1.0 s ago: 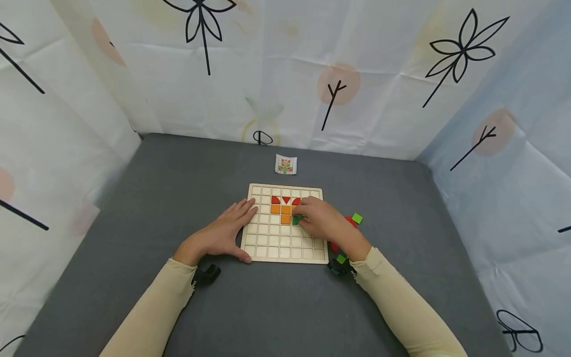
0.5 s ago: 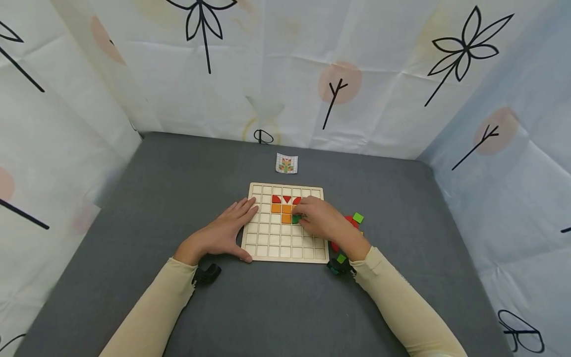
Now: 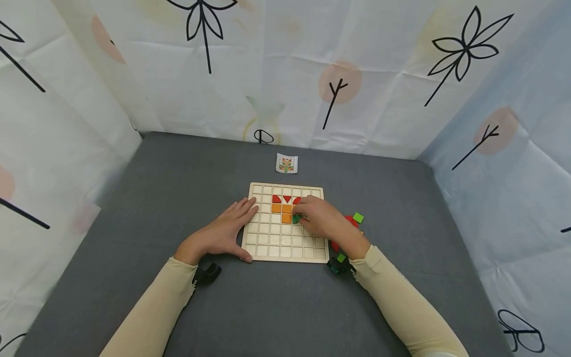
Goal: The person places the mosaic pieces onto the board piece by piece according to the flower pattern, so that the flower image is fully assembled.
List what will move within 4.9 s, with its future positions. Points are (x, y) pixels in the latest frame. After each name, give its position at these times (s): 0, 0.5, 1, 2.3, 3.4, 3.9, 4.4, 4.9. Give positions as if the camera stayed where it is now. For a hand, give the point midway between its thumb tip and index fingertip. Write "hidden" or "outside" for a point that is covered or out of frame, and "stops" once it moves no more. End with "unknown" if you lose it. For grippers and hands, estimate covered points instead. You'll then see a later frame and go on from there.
dark green quarter-circle tile: hidden hidden (334, 220) (334, 220) (333, 218) (332, 213) (320, 210) (301, 211)
right hand: (295, 220) (304, 215) (326, 210) (333, 222) (331, 223) (331, 217) (318, 214) (301, 215)

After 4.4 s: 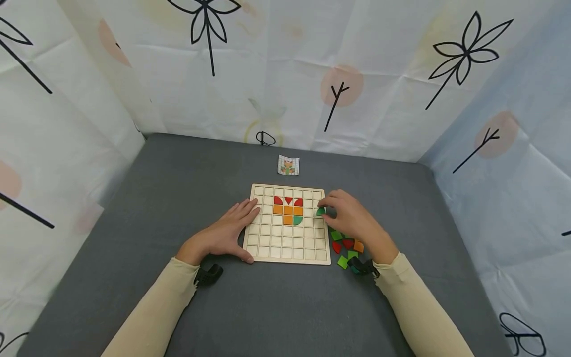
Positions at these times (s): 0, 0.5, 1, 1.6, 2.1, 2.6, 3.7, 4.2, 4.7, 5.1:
dark green quarter-circle tile: (321, 211) (302, 212) (289, 216) (278, 218) stops
right hand: (319, 215) (302, 216) (287, 219) (276, 218) (273, 222) (272, 222) (298, 210) (322, 205) (341, 208) (351, 212)

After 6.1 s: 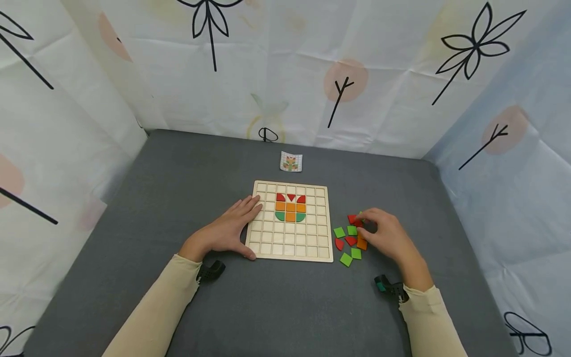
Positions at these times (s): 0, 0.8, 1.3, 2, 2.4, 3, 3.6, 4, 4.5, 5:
light green square tile: (352, 230) (352, 230) (352, 229) (351, 226) (347, 224) (340, 221) (330, 222) (323, 221) (314, 221) (306, 220)
right hand: (356, 226) (354, 231) (352, 233) (351, 229) (348, 227) (340, 225) (330, 225) (322, 225) (314, 225) (306, 225)

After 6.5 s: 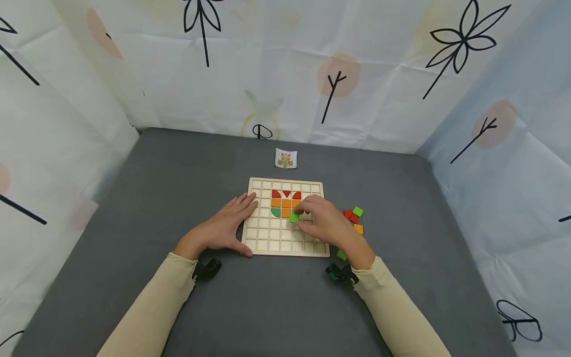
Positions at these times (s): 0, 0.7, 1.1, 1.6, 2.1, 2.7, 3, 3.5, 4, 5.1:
red quarter-circle tile: (354, 219) (354, 219) (354, 219) (354, 219) (354, 219) (354, 219) (354, 219) (353, 218) (354, 214) (355, 208)
right hand: (294, 222) (286, 225) (285, 224) (297, 212) (343, 190) (353, 196) (360, 207) (356, 218) (353, 221) (355, 213)

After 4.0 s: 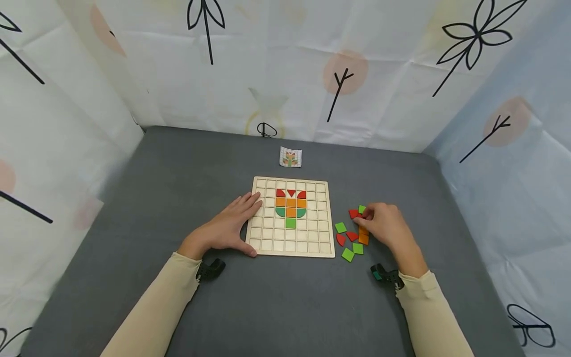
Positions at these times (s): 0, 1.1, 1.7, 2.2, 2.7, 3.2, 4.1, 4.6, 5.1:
red quarter-circle tile: (360, 215) (361, 208) (354, 207) (339, 207) (327, 209) (313, 216) (302, 222) stops
right hand: (359, 222) (360, 213) (353, 211) (339, 211) (326, 214) (312, 220) (302, 225) stops

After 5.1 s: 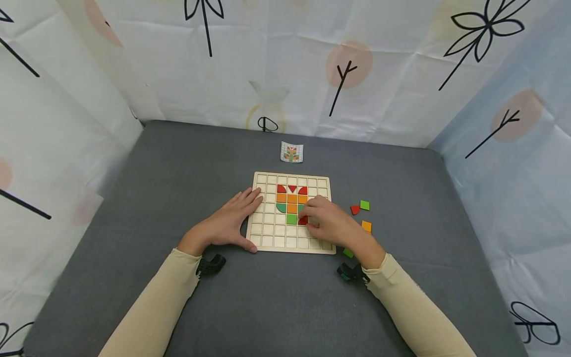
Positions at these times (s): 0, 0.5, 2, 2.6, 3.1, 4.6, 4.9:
right hand: (302, 223) (303, 223) (352, 194) (368, 194) (369, 200) (366, 206) (367, 206)

